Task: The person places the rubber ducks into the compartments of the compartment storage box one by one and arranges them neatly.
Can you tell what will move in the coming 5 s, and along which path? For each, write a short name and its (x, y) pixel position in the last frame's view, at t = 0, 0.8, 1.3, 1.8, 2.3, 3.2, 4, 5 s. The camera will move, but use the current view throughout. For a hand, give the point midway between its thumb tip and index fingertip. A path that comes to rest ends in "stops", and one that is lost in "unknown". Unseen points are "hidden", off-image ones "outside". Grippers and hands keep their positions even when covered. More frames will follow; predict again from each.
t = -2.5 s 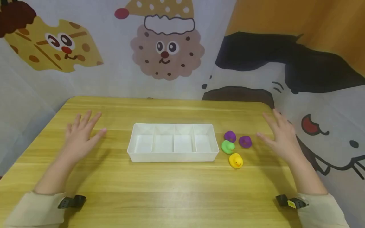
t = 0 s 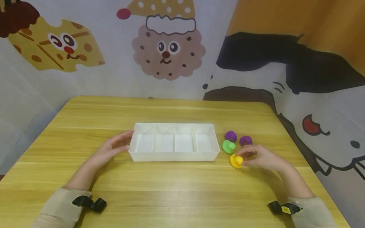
yellow rubber duck: (237, 161) (238, 153) (231, 143) (215, 136) (193, 133) (162, 134) (146, 133) (144, 137)
right hand: (240, 162) (243, 154) (234, 143) (219, 136) (196, 133) (163, 133) (146, 133) (144, 136)

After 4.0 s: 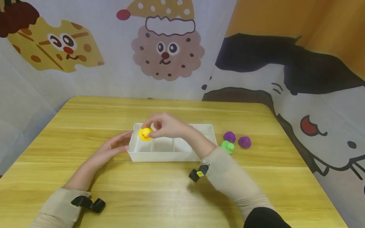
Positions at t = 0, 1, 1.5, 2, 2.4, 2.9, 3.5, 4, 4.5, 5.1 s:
yellow rubber duck: (145, 134) (143, 137) (144, 140) (144, 143) stops
right hand: (146, 133) (143, 136) (144, 138) (143, 141) (143, 142) (143, 139) (149, 133) (161, 134) (186, 139) (216, 140)

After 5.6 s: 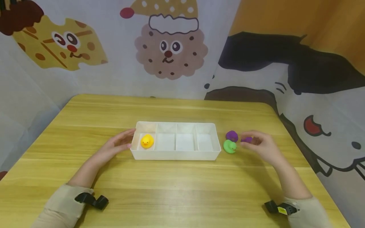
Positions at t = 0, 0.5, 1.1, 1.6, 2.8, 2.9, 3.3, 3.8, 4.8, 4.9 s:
purple rubber duck: (247, 141) (247, 141) (247, 142) (247, 142) (245, 136) (244, 136) (235, 134) (219, 130) (184, 129) (181, 129)
right hand: (242, 140) (253, 138) (252, 139) (251, 140) (251, 135) (250, 135) (240, 134) (223, 130) (186, 127) (183, 127)

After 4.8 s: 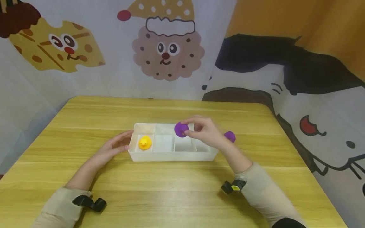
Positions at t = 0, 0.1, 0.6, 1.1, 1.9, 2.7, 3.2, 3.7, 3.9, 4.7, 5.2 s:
purple rubber duck: (181, 130) (179, 130) (169, 131) (165, 135) (165, 140) stops
right hand: (184, 128) (181, 128) (170, 131) (165, 134) (164, 139) (164, 142) (164, 137) (175, 130) (183, 129) (215, 133) (232, 139)

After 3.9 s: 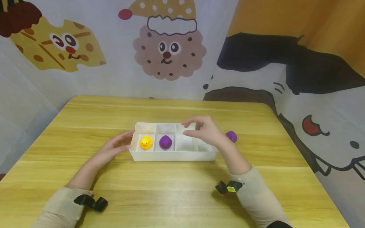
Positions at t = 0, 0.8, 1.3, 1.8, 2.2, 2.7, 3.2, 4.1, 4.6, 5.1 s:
green rubber duck: (229, 146) (229, 146) (229, 146) (229, 146) (229, 147) (229, 147) (231, 142) (220, 135) (208, 133) (196, 134)
right hand: (184, 129) (217, 133) (233, 138) (235, 144) (233, 147) (233, 147) (234, 142) (224, 135) (210, 134) (199, 134)

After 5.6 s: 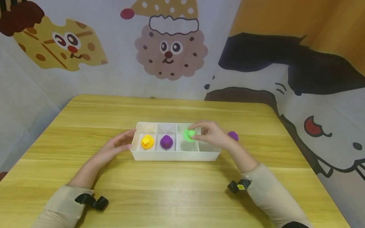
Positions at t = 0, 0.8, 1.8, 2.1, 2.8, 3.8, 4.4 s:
green rubber duck: (189, 135) (187, 140) stops
right hand: (191, 134) (188, 138) (186, 142) (186, 142) (200, 132) (231, 129) (236, 132)

